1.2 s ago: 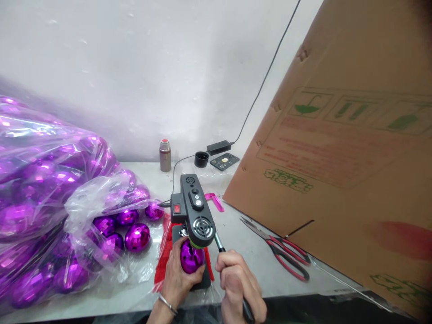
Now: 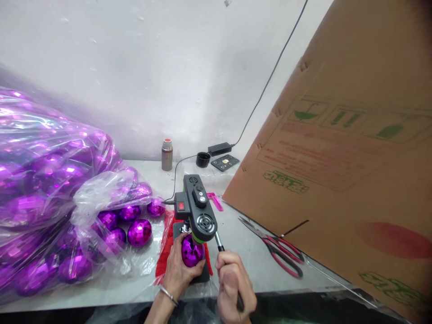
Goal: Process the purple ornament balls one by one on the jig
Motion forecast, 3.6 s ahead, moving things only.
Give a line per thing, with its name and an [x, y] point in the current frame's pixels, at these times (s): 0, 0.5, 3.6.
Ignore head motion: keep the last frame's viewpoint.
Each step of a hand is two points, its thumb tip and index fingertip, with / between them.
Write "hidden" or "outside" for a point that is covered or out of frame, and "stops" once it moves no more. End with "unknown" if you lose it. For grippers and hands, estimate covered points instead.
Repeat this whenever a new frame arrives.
purple faceted ornament ball: [140, 232] [140, 232] [176, 315]
black-handled drill press lever: [232, 275] [242, 269] [238, 269]
left hand: [199, 259]/[185, 235] [200, 260]/[185, 235] outside/[170, 280]
right hand: [226, 270]/[216, 287] [229, 251]/[221, 261] outside/[176, 279]

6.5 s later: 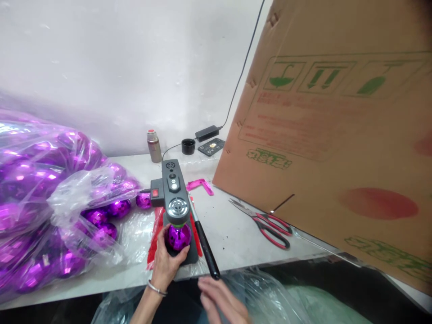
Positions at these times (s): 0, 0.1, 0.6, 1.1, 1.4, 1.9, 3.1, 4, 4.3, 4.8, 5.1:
purple faceted ornament ball: [144, 200] [144, 200] [144, 200] [144, 200] [144, 200] [144, 200] [144, 200] [144, 200] [147, 199] [141, 218] [143, 228]
right hand: [209, 294]/[198, 282] [219, 283]/[209, 269] [199, 257]/[198, 224] [198, 245]/[192, 259] [199, 243]/[194, 261] [202, 243]/[194, 262] [202, 234]/[195, 258] [198, 231]/[196, 255] [197, 233]/[193, 253] [198, 234]/[194, 256] [197, 226]/[193, 253]

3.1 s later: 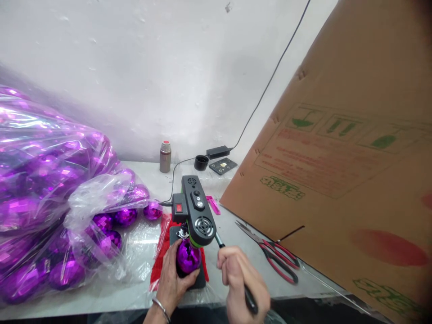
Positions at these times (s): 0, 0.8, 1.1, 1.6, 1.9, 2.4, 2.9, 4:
purple faceted ornament ball: [153, 212] [153, 212] [155, 210] [150, 230] [152, 242] [177, 257] [189, 258] [188, 258]
black-handled drill press lever: [240, 281] [235, 278] [234, 278] [234, 278] [236, 274] [237, 275] [237, 277] [232, 286]
right hand: [227, 260]/[219, 286] [224, 256]/[222, 283] [222, 259]/[218, 281] [223, 259]/[220, 285] [225, 252]/[222, 281] [224, 251]/[223, 285] [223, 253]/[220, 284] [224, 269]/[215, 292]

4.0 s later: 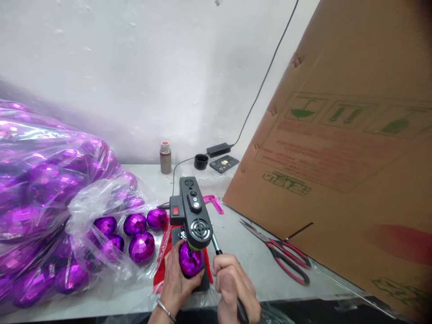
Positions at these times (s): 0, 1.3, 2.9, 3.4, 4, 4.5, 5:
purple faceted ornament ball: [142, 248] [142, 248] [142, 248] [145, 238] [163, 262] [180, 263] [185, 266]
black-handled drill press lever: [232, 288] [230, 286] [231, 281] [232, 282] [232, 286] [235, 278] [236, 278]
left hand: [199, 267]/[183, 242] [199, 264]/[183, 240] [161, 308]/[171, 293] [149, 247]/[148, 223] [155, 247]/[169, 251] [184, 262]/[171, 244] [189, 271]/[177, 246]
right hand: [223, 270]/[214, 295] [223, 271]/[212, 287] [221, 260]/[216, 291] [221, 261]/[217, 290] [222, 259]/[217, 289] [222, 252]/[221, 286] [221, 250]/[222, 285]

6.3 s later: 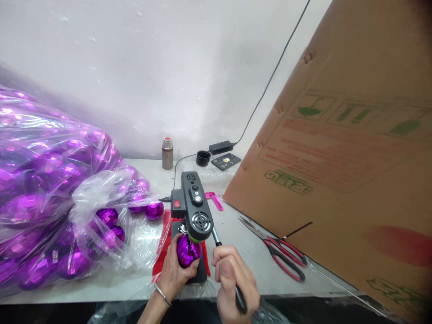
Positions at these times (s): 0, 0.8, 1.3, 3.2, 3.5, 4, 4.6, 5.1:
purple faceted ornament ball: [155, 211] [155, 211] [155, 211] [155, 211] [155, 207] [162, 242] [184, 253] [184, 254]
black-handled drill press lever: [232, 279] [230, 280] [229, 279] [231, 275] [230, 273] [235, 271] stops
right hand: [223, 261]/[213, 284] [224, 263]/[211, 282] [224, 264]/[211, 284] [222, 252]/[214, 274] [222, 253]/[214, 276] [223, 246]/[217, 275] [224, 252]/[218, 281] [224, 248]/[217, 276]

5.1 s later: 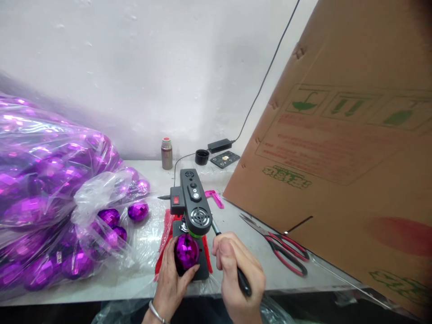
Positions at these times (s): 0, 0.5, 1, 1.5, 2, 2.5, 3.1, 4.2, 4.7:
black-handled drill press lever: [235, 266] [235, 265] [234, 264] [231, 272] [231, 273] [231, 273] [228, 275] [230, 266] [230, 267]
left hand: [190, 260]/[175, 237] [194, 256]/[178, 233] [198, 258]/[184, 232] stops
right hand: [224, 243]/[217, 271] [223, 240]/[220, 271] [224, 242]/[219, 270] [224, 254]/[215, 276] [225, 257]/[214, 277] [226, 259]/[213, 278] [222, 262]/[212, 282] [221, 246]/[214, 268] [221, 243]/[215, 270]

